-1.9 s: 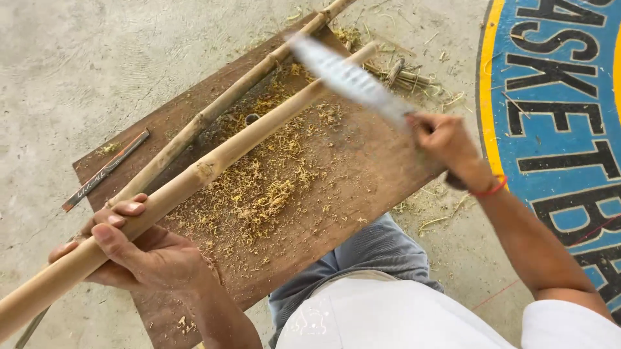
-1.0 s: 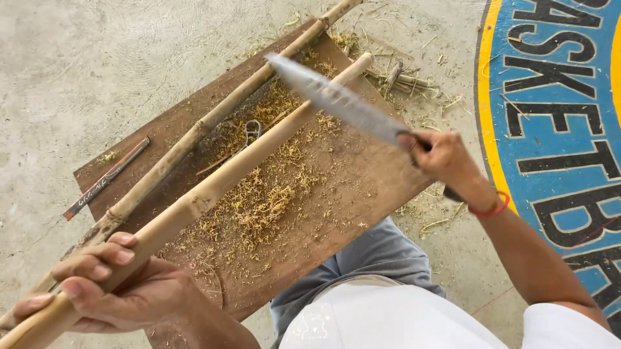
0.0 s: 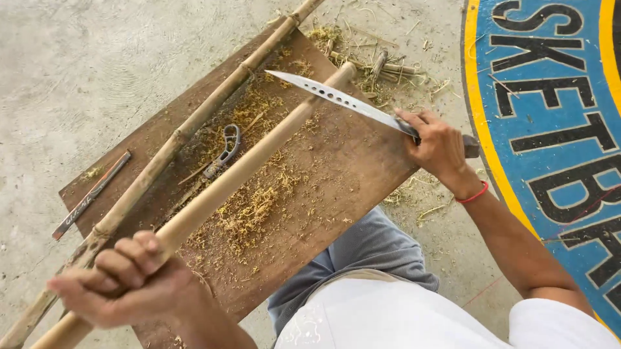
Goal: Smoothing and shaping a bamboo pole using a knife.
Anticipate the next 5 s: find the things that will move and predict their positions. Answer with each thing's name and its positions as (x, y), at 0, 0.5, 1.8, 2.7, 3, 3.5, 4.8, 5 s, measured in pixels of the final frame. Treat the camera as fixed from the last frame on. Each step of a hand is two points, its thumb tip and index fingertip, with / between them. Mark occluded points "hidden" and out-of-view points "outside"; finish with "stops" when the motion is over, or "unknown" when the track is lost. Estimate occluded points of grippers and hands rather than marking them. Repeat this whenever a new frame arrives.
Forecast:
pale scraped bamboo pole: (213, 194) (238, 203) (261, 215) (258, 236) (270, 223) (272, 225) (288, 245) (286, 231)
large knife with perforated blade: (367, 111) (403, 99) (382, 99) (386, 96) (360, 114) (360, 102) (368, 101) (390, 94)
left hand: (60, 292)/(119, 288) (88, 296)/(140, 299) (132, 328)/(169, 321) (187, 312)/(187, 315) (215, 326)/(212, 331) (219, 319)/(217, 326) (245, 316)/(242, 324) (240, 321)/(238, 327)
right hand: (401, 132)/(399, 114) (424, 120)/(430, 126) (406, 119)/(412, 120) (408, 112)/(414, 111) (392, 125)/(401, 115) (393, 115)/(405, 121) (393, 112)/(407, 118) (402, 102)/(417, 115)

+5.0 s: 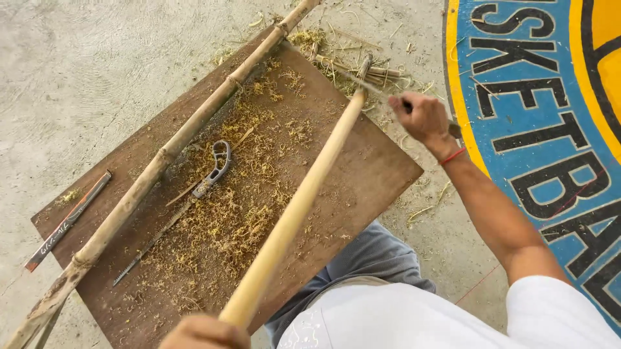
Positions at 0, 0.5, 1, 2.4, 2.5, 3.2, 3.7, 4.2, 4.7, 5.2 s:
pale scraped bamboo pole: (277, 244) (233, 194) (233, 183) (226, 199) (229, 201) (223, 207) (219, 195) (213, 203) (208, 203) (205, 201)
large knife with perforated blade: (376, 92) (335, 137) (376, 73) (342, 104) (377, 81) (381, 71) (342, 114) (332, 131) (349, 92) (379, 69)
left hand: (231, 347)/outside (137, 283)/(181, 279) (129, 261)/(174, 258) (109, 295)/(152, 272) (123, 290)/(161, 270) (103, 312)/(153, 291) (107, 287)/(157, 265) (91, 307)/(147, 280) (79, 306)/(131, 287) (71, 296)/(104, 273)
right hand: (389, 101)/(405, 114) (375, 157)/(377, 158) (401, 88)/(405, 98) (384, 121)/(388, 128) (398, 99)/(403, 114) (405, 89)/(413, 105) (388, 134)/(391, 139) (379, 141)/(384, 141) (383, 111)/(391, 118) (401, 91)/(410, 105)

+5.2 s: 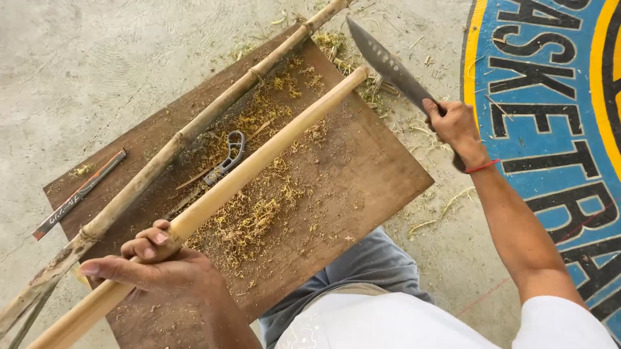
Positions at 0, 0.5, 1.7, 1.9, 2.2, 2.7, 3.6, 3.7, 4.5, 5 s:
pale scraped bamboo pole: (223, 192) (220, 194) (226, 193) (225, 200) (238, 204) (243, 192) (243, 195) (246, 192) (251, 198) (253, 186)
large knife with perforated blade: (403, 80) (355, 136) (398, 89) (373, 112) (390, 102) (381, 86) (361, 97) (360, 105) (353, 134) (345, 137)
left hand: (87, 273)/(120, 252) (93, 274)/(129, 257) (102, 279)/(148, 262) (101, 286)/(150, 268) (106, 295)/(160, 281) (111, 290)/(170, 274) (116, 292)/(175, 273) (114, 294)/(176, 276) (128, 296)/(172, 278) (128, 284)/(174, 269)
right hand: (422, 105)/(429, 119) (399, 154)/(402, 157) (421, 114)/(422, 131) (403, 135)/(407, 147) (418, 123)/(424, 139) (407, 108)/(412, 125) (398, 116)/(406, 129) (394, 124)/(400, 135) (395, 151)/(402, 160) (394, 150)/(395, 152)

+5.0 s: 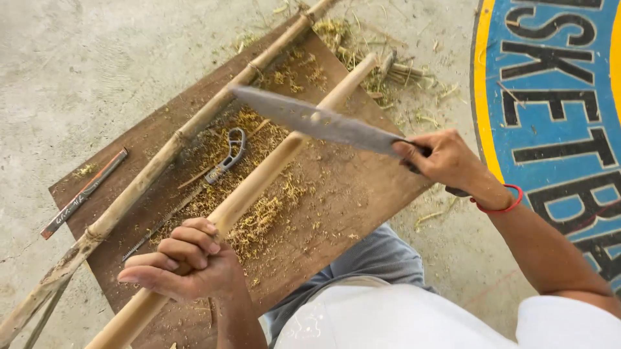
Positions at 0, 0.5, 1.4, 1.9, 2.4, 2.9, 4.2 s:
pale scraped bamboo pole: (254, 184) (254, 185) (254, 190) (259, 198) (258, 199) (262, 199) (247, 195)
large knife with perforated blade: (349, 133) (351, 126) (332, 163) (334, 153) (352, 128) (387, 90) (371, 109)
left hand: (130, 284)/(176, 268) (129, 277)/(176, 265) (135, 281)/(179, 267) (146, 295)/(200, 282) (143, 301)/(206, 287) (143, 311)/(191, 289) (118, 299)/(167, 287)
right hand: (399, 146)/(401, 148) (400, 142)/(401, 142) (376, 180)/(380, 165) (375, 172)/(383, 161) (388, 145)/(394, 144) (408, 115)/(420, 121) (406, 123)/(413, 128)

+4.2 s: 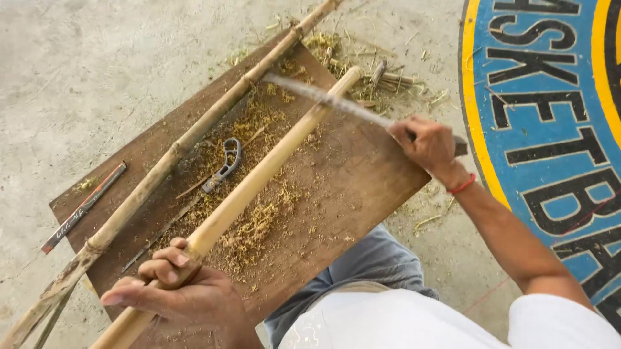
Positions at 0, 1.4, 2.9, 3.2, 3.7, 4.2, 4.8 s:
pale scraped bamboo pole: (239, 200) (246, 204) (259, 208) (255, 203) (237, 199) (229, 200) (237, 200)
large knife with perforated blade: (359, 111) (387, 89) (374, 84) (361, 93) (357, 103) (383, 95) (366, 91)
left hand: (114, 306)/(162, 294) (107, 331)/(157, 305) (137, 325)/(170, 310) (107, 340)/(163, 316) (86, 318)/(136, 294) (82, 324)/(120, 297) (122, 300)/(118, 292)
right hand: (393, 124)/(401, 128) (401, 103)/(413, 112) (398, 101)/(408, 113) (389, 106)/(400, 115) (390, 116)/(393, 117) (395, 106)/(405, 118) (390, 109)/(401, 118)

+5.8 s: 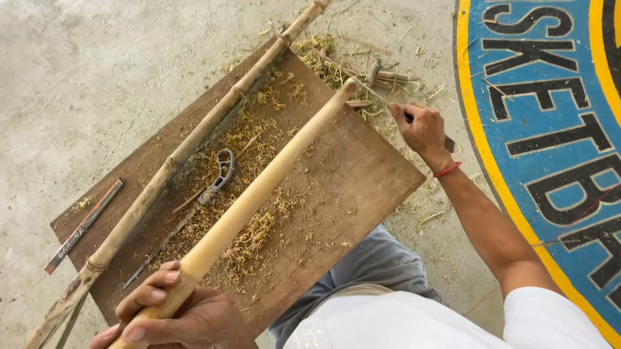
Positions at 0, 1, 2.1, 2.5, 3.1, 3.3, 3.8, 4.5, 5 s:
pale scraped bamboo pole: (241, 210) (238, 216) (234, 217) (238, 221) (236, 222) (239, 226) (246, 218) (248, 222) (237, 230)
large knife with perforated blade: (376, 96) (342, 108) (377, 94) (380, 92) (348, 99) (346, 106) (355, 85) (370, 83) (351, 96)
left hand: (126, 325)/(134, 305) (122, 321)/(154, 307) (123, 321)/(123, 307) (119, 308)/(158, 304) (114, 322)/(156, 314) (111, 322)/(149, 316) (130, 317)/(155, 320) (151, 312)/(165, 330) (105, 340)/(145, 345)
right hand: (391, 108)/(398, 115) (371, 121)/(377, 118) (390, 104)/(402, 118) (392, 107)/(401, 118) (379, 114)/(384, 116) (376, 117)/(379, 119) (377, 103)/(388, 109) (384, 101)/(394, 110) (379, 112)/(385, 116)

